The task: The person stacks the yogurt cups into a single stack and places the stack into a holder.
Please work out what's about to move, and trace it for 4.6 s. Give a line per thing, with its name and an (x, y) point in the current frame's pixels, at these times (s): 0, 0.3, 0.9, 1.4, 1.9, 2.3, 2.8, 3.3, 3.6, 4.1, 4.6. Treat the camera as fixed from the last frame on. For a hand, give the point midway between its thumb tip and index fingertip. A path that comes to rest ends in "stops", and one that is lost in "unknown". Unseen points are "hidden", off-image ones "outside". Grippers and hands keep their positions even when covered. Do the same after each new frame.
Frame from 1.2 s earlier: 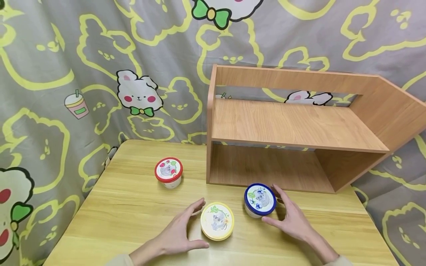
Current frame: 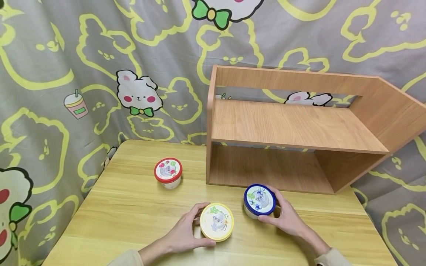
yogurt cup with blue lid: (259, 202) (259, 201) (259, 201) (259, 199) (256, 198) (255, 197) (252, 196) (241, 200) (236, 202) (229, 209) (223, 213)
yogurt cup with yellow lid: (217, 222) (217, 223) (216, 222) (217, 222) (217, 223) (217, 223) (216, 223) (216, 223) (216, 224) (214, 228) (213, 235)
right hand: (263, 202) (263, 203) (263, 202) (263, 200) (260, 199) (259, 198) (256, 198) (245, 202) (240, 205) (233, 210) (226, 214)

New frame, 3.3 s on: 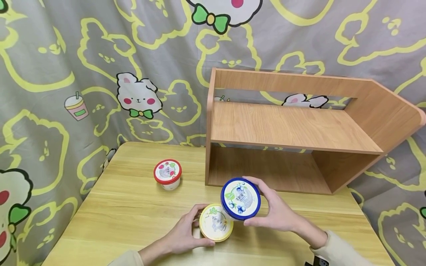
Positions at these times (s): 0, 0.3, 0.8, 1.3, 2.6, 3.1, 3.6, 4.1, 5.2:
yogurt cup with blue lid: (240, 199) (235, 202) (229, 208) (223, 213) (219, 215) stops
yogurt cup with yellow lid: (216, 223) (215, 224) (213, 228) (213, 235) (214, 237) stops
left hand: (213, 226) (214, 225) (214, 225) (213, 226) (213, 226) (213, 226) (213, 226) (213, 225) (186, 211)
right hand: (244, 201) (239, 204) (232, 210) (226, 214) (227, 217) (231, 220) (229, 223) (225, 225) (223, 226)

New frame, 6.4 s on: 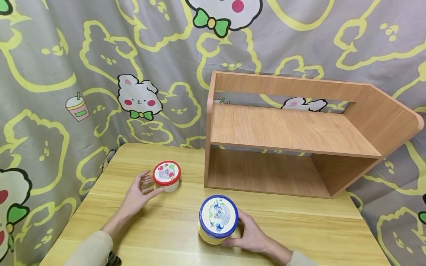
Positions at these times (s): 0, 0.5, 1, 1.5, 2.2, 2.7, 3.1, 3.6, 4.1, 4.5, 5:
yogurt cup with red lid: (167, 176) (167, 175) (167, 175) (165, 176) (165, 175) (168, 175) (173, 176) (180, 178) (193, 182) (204, 189) (218, 198)
left hand: (154, 180) (159, 177) (162, 176) (160, 177) (159, 177) (162, 177) (167, 179) (174, 180) (186, 184) (198, 189) (212, 199)

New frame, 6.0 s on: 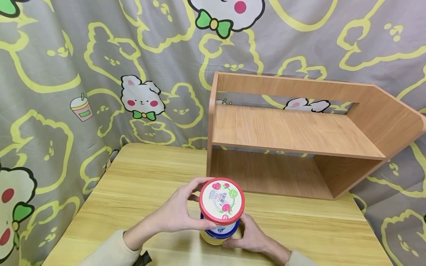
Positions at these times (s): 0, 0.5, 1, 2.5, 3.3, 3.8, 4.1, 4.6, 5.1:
yogurt cup with red lid: (222, 202) (222, 202) (223, 203) (226, 204) (226, 204) (228, 205) (235, 203) (244, 193) (261, 175)
yogurt cup with blue lid: (220, 228) (220, 228) (220, 228) (220, 228) (220, 231) (221, 232) (227, 231) (233, 224) (246, 208)
yogurt cup with yellow lid: (216, 241) (215, 241) (216, 241) (217, 241) (217, 241) (219, 241) (224, 239) (230, 230) (239, 215)
left hand: (216, 203) (217, 202) (218, 202) (202, 134) (211, 129) stops
right hand: (222, 227) (221, 227) (221, 227) (223, 227) (223, 227) (227, 229) (232, 228) (241, 219) (252, 207)

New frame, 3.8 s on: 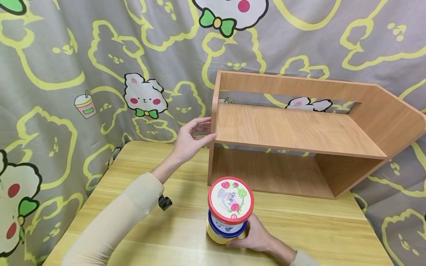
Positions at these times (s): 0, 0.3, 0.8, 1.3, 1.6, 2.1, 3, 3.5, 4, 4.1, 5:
yogurt cup with red lid: (230, 202) (237, 200) (246, 191) (263, 173) (273, 163) (288, 137) (292, 85) (287, 71) (281, 60) (279, 59) (270, 54)
yogurt cup with blue lid: (227, 225) (233, 224) (241, 216) (253, 200) (260, 190) (269, 168) (271, 133) (268, 117) (265, 103) (264, 102) (259, 92)
yogurt cup with yellow lid: (220, 239) (226, 236) (232, 228) (241, 213) (246, 203) (253, 185) (256, 155) (254, 143) (252, 130) (251, 128) (250, 119)
right hand: (228, 226) (234, 225) (243, 217) (254, 205) (259, 197) (268, 180) (266, 147) (264, 133) (262, 120) (260, 117) (257, 106)

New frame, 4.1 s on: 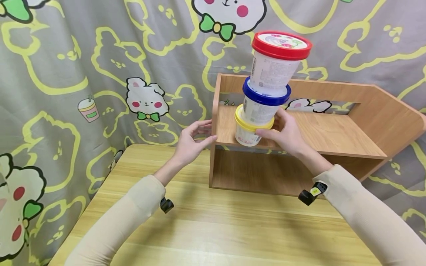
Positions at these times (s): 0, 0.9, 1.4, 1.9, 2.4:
yogurt cup with red lid: (277, 62) (268, 57) stops
yogurt cup with blue lid: (263, 103) (258, 94) stops
yogurt cup with yellow lid: (251, 129) (250, 120) stops
left hand: (215, 129) (215, 129) (215, 129) (215, 130) (209, 137)
right hand: (260, 119) (256, 108) (255, 107) (257, 107) (276, 114)

